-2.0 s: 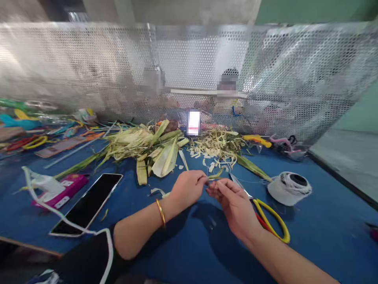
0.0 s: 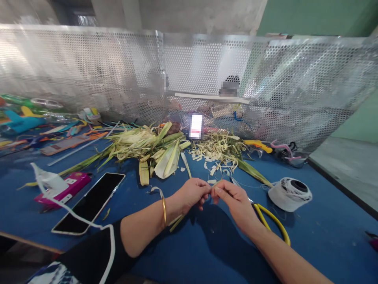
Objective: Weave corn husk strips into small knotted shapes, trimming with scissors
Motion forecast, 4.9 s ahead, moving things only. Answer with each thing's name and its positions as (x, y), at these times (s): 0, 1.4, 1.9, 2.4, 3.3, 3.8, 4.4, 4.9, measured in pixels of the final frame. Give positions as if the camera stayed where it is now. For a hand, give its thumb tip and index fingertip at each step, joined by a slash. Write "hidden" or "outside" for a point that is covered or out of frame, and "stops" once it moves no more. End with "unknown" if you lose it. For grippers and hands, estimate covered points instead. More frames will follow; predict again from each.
bundle of corn husk strips: (180, 219) (193, 217) (193, 224) (189, 231) (196, 211) (191, 217) (199, 226) (198, 230)
left hand: (213, 189)/(212, 196) (212, 190)/(210, 184) (212, 191)/(215, 192) (210, 190)/(215, 187) (210, 182)/(211, 188) (207, 185)/(209, 189) (211, 187)/(211, 190) (214, 196)/(211, 200)

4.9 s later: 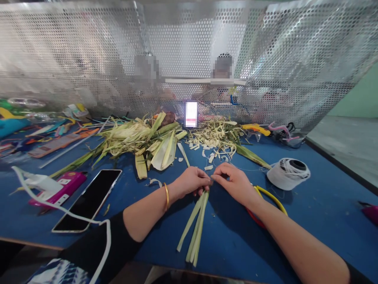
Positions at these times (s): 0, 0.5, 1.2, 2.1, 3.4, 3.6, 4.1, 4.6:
bundle of corn husk strips: (199, 216) (198, 217) (198, 212) (192, 205) (195, 207) (196, 208) (199, 206) (188, 202)
left hand: (213, 182)/(210, 187) (211, 185)/(213, 189) (214, 181)/(211, 185) (212, 181)/(210, 179) (209, 176)/(207, 180) (211, 178)/(209, 180) (207, 171)/(207, 174) (196, 170)/(197, 172)
right hand: (214, 175)/(216, 181) (212, 176)/(214, 182) (216, 182)/(212, 178) (217, 173)/(214, 170) (212, 179)/(208, 176) (212, 180)/(207, 178) (215, 178)/(216, 182) (211, 183)/(214, 188)

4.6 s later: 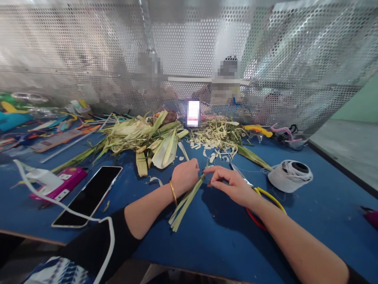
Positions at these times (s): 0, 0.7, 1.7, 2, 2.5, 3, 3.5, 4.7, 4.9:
bundle of corn husk strips: (188, 201) (193, 201) (198, 206) (199, 207) (199, 211) (200, 214) (199, 212) stops
left hand: (196, 170)/(197, 172) (203, 171)/(204, 174) (211, 178)/(207, 177) (212, 178)/(211, 179) (212, 178)/(212, 181) (215, 186)/(214, 188) (214, 180)/(213, 185) (210, 181)/(211, 178) (212, 180)/(210, 178)
right hand: (212, 183)/(215, 188) (212, 181)/(216, 186) (213, 177)/(216, 182) (212, 178)/(213, 181) (211, 178)/(215, 182) (212, 177)/(213, 182) (219, 168)/(216, 168) (211, 180)/(216, 185) (212, 182)/(215, 186)

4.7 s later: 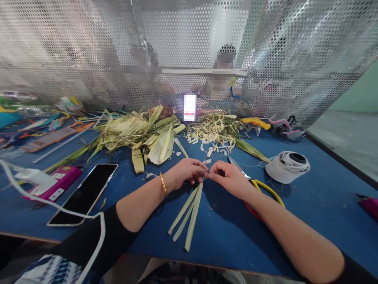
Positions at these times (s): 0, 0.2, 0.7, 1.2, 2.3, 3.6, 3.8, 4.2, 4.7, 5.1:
bundle of corn husk strips: (194, 205) (194, 206) (194, 205) (194, 203) (188, 198) (187, 198) (185, 201) (187, 196) (192, 194) (192, 189)
left hand: (206, 174)/(208, 172) (209, 173)/(206, 172) (207, 172)/(206, 173) (207, 175)/(206, 173) (205, 173)/(208, 173) (205, 173)/(207, 175) (206, 172)/(205, 175) (206, 167)/(207, 170) (208, 166)/(208, 168) (202, 160)/(202, 164)
right hand: (208, 174)/(213, 178) (208, 176)/(212, 179) (208, 178)/(210, 180) (210, 174)/(212, 176) (209, 177)/(204, 168) (209, 176)/(207, 167) (209, 176)/(207, 168) (211, 172)/(205, 171) (211, 170)/(210, 171) (211, 168)/(212, 169)

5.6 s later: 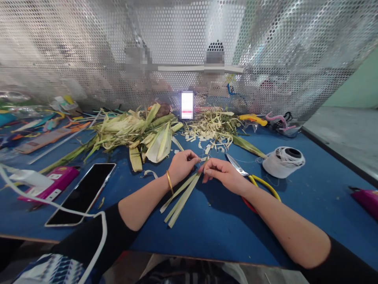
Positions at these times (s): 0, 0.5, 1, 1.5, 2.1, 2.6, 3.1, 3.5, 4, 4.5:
bundle of corn husk strips: (187, 191) (183, 194) (186, 187) (186, 193) (187, 180) (182, 175) (179, 171) (183, 149) (182, 147) (185, 148)
scissors with red and yellow handles: (251, 179) (251, 179) (251, 179) (251, 179) (251, 179) (251, 179) (246, 179) (253, 185) (219, 194) (215, 187)
left hand: (200, 160)/(199, 163) (201, 162)/(199, 165) (205, 159)/(202, 161) (206, 160)/(203, 163) (212, 164)/(208, 166) (204, 156)/(199, 160) (200, 152)/(194, 157) (196, 149)/(191, 157) (189, 147)/(185, 158) (189, 151)/(184, 160)
right hand: (204, 171)/(205, 176) (203, 171)/(207, 175) (203, 170)/(207, 175) (202, 170)/(205, 174) (211, 163)/(215, 161) (203, 172)/(203, 164) (258, 194)/(249, 183) (245, 193)/(241, 174) (236, 178)/(204, 192) (221, 168)/(197, 184)

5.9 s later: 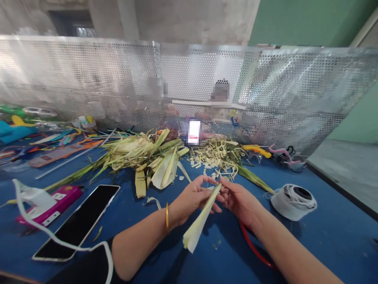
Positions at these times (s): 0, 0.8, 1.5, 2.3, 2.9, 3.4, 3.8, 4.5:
bundle of corn husk strips: (204, 215) (238, 214) (220, 169) (221, 170) (215, 169) (221, 170) (222, 177) (220, 178)
left hand: (218, 193)/(218, 184) (221, 200)/(223, 191) (221, 206)/(220, 199) (217, 207)/(220, 201) (222, 195)/(220, 207) (224, 206)/(221, 205) (220, 198)/(217, 203) (215, 186)/(216, 199)
right hand: (218, 177)/(217, 186) (212, 191)/(216, 198) (212, 187)/(214, 192) (213, 185)/(212, 190) (220, 180)/(219, 180) (218, 180)/(219, 186) (218, 181)/(217, 182) (219, 181)/(215, 181)

